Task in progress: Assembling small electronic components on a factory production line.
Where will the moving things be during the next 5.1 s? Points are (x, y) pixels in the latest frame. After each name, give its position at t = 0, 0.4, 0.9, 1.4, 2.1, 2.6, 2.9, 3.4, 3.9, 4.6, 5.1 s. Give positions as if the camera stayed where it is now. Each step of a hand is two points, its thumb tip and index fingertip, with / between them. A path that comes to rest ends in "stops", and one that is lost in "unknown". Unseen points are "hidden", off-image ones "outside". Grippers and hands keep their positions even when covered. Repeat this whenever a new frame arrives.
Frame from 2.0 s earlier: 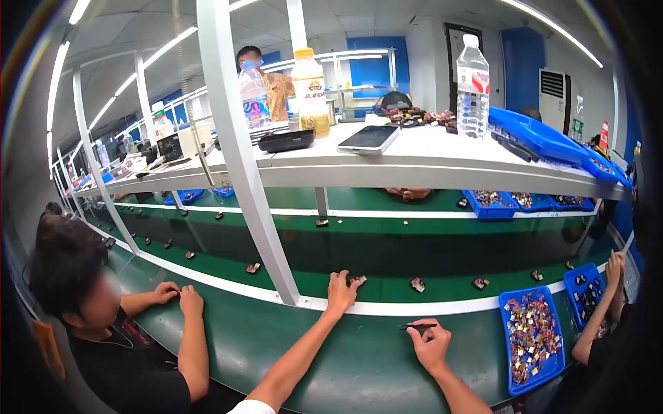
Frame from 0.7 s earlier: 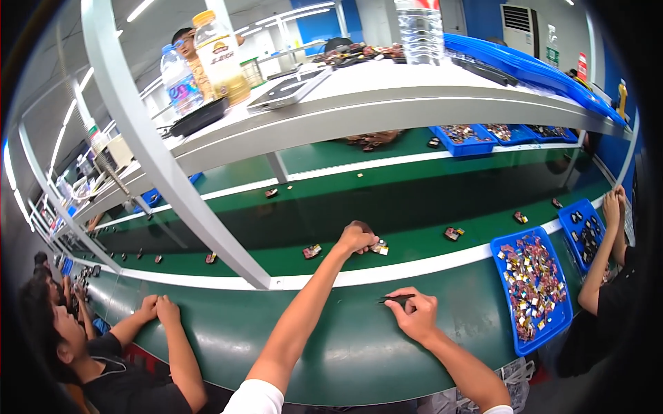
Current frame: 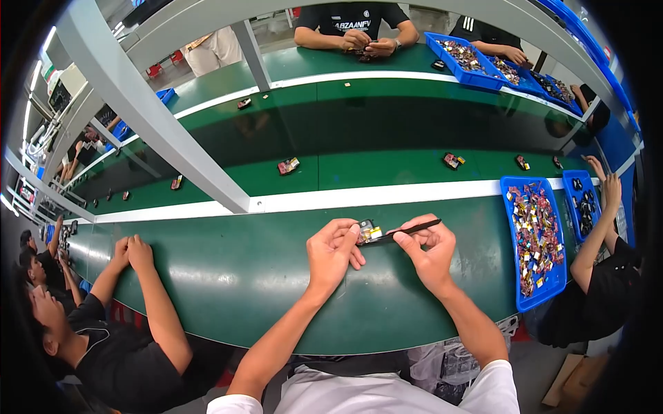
black tweezers: (406, 231) (406, 232) (403, 234) (405, 230) (406, 231) (408, 241) (409, 241) (406, 243) (403, 243) (404, 248) (398, 257)
left hand: (355, 227)/(359, 226) (359, 228)/(358, 226) (362, 231)/(361, 226) (364, 234)/(365, 227) (366, 235)/(366, 222) unknown
right hand: (398, 234)/(405, 227) (393, 236)/(402, 230) (393, 237)/(400, 230) (395, 235)/(401, 228) (395, 236)/(400, 229) (393, 244)/(399, 237) (393, 243)/(400, 237) (392, 244)/(397, 239) (391, 246)/(398, 239) (389, 250)/(395, 247) (388, 254)/(392, 254)

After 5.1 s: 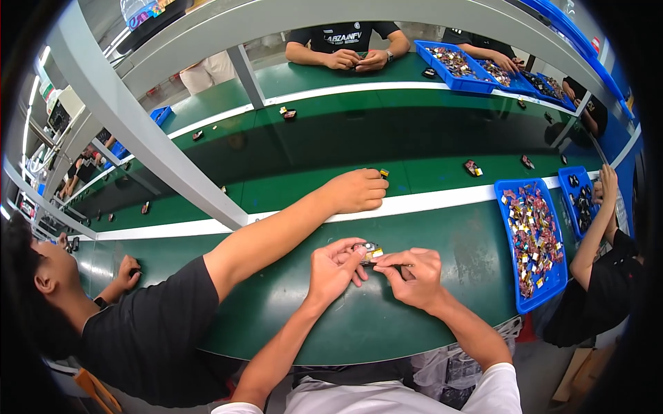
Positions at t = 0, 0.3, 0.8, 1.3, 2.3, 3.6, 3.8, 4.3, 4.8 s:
black tweezers: (392, 266) (384, 265) (399, 233) (401, 230) (417, 198) (414, 203) stops
small black circuit module: (370, 253) (366, 252) (348, 184) (335, 175) (258, 192) stops
left hand: (365, 248)/(368, 244) (360, 248)/(363, 243) (343, 178)/(343, 179) (334, 176)/(312, 162) outside outside outside (120, 378)/(117, 381) (120, 324)/(104, 315)
right hand: (381, 264)/(385, 263) (378, 262)/(380, 263) (390, 238)/(401, 242) (391, 236)/(399, 234) (410, 201)/(417, 194) (408, 207)/(414, 199) stops

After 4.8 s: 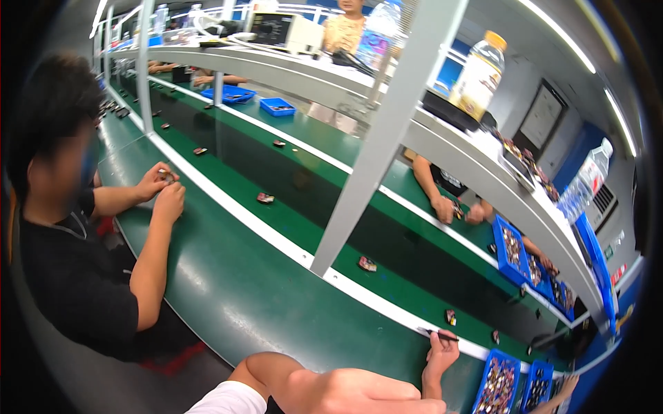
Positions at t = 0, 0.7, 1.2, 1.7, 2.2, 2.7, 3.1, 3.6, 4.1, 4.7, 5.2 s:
black tweezers: (439, 334) (427, 344) (424, 344) (427, 344) (438, 335) (436, 331) (435, 335) (429, 340) (411, 343) stops
small black circuit module: (451, 317) (451, 317) (409, 301) (409, 303) (389, 314) (397, 320) (394, 321) (378, 325) (373, 330) (370, 335) (365, 338)
left hand: (469, 342)/(465, 335) (426, 291)/(426, 291) (433, 300)/(427, 297) (424, 298)/(420, 296) (386, 311)/(384, 314) (389, 318)/(390, 319) (387, 318)/(388, 321) (384, 318)/(384, 318) (386, 325)/(387, 323) (387, 331)/(391, 328) (386, 330)/(387, 332)
right hand: (434, 334)/(440, 332) (421, 343)/(427, 342) (418, 344)/(423, 343) (421, 344)/(428, 342) (434, 335)/(439, 333) (434, 329)/(437, 327) (433, 334)/(436, 333) (422, 341)/(429, 338) (405, 343)/(413, 340) (405, 343)/(410, 340) (403, 344)/(408, 341)

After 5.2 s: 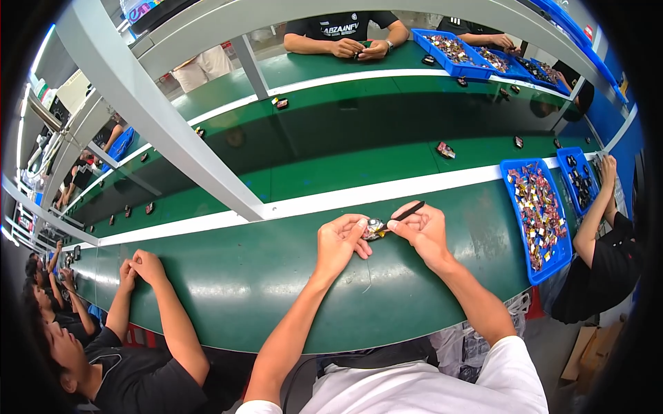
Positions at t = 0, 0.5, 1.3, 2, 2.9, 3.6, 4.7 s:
black tweezers: (402, 215) (402, 224) (400, 227) (398, 228) (391, 239) (428, 189) hidden
small black circuit module: (374, 229) (376, 226) (375, 225) (374, 227) (371, 226) (353, 162) hidden
left hand: (363, 221)/(369, 220) (364, 218)/(371, 219) (362, 218)/(368, 216) (363, 218)/(367, 218) (369, 223)/(366, 218) (352, 158)/(349, 159) (477, 237)/(478, 101)
right hand: (391, 225)/(394, 217) (392, 227)/(397, 221) (390, 230)/(395, 224) (389, 232)/(393, 225) (382, 238)/(384, 238) (420, 192)/(427, 186) (412, 202)/(418, 197)

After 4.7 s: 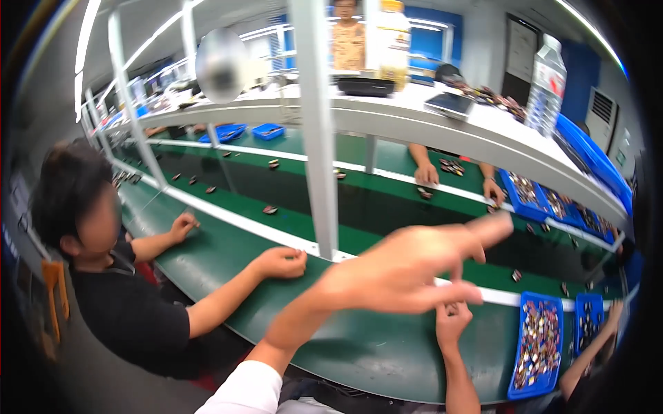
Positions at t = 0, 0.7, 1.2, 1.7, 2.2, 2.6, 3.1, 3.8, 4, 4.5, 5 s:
black tweezers: hidden (442, 297) (451, 299) (460, 301) (454, 302) (446, 299) (447, 300) (439, 295) stops
small black circuit module: (516, 275) (516, 275) (516, 275) (516, 275) (516, 275) (516, 275) (516, 275) (516, 275) (516, 275) (495, 262) (496, 259)
left hand: (474, 291)/(496, 224) (468, 339)/(462, 322) (482, 296)/(510, 240) (447, 259)/(458, 191) (432, 288)/(429, 229) (439, 347)/(417, 339) (458, 343)/(429, 335) (427, 243)/(422, 245) (453, 255)/(451, 254) (478, 270)/(478, 264) (455, 257)/(452, 257)

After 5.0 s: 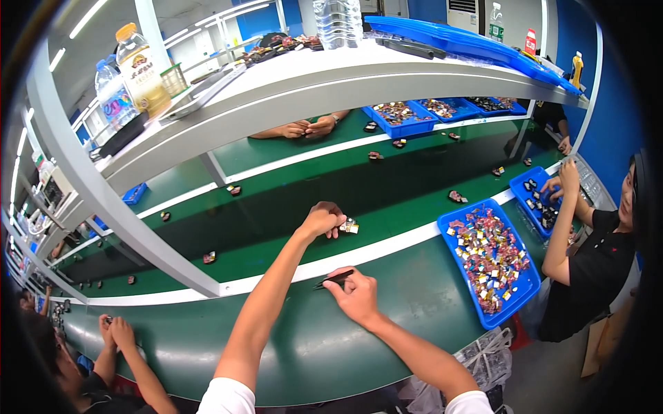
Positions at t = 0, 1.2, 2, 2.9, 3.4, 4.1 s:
small black circuit module: (349, 226) (284, 280) (299, 284) (296, 285) (299, 288) (301, 291)
left hand: (343, 220)/(340, 222) (293, 276)/(295, 277) (287, 279)/(290, 276) (304, 282)/(308, 279) (313, 285)/(314, 278) (315, 289)/(317, 282)

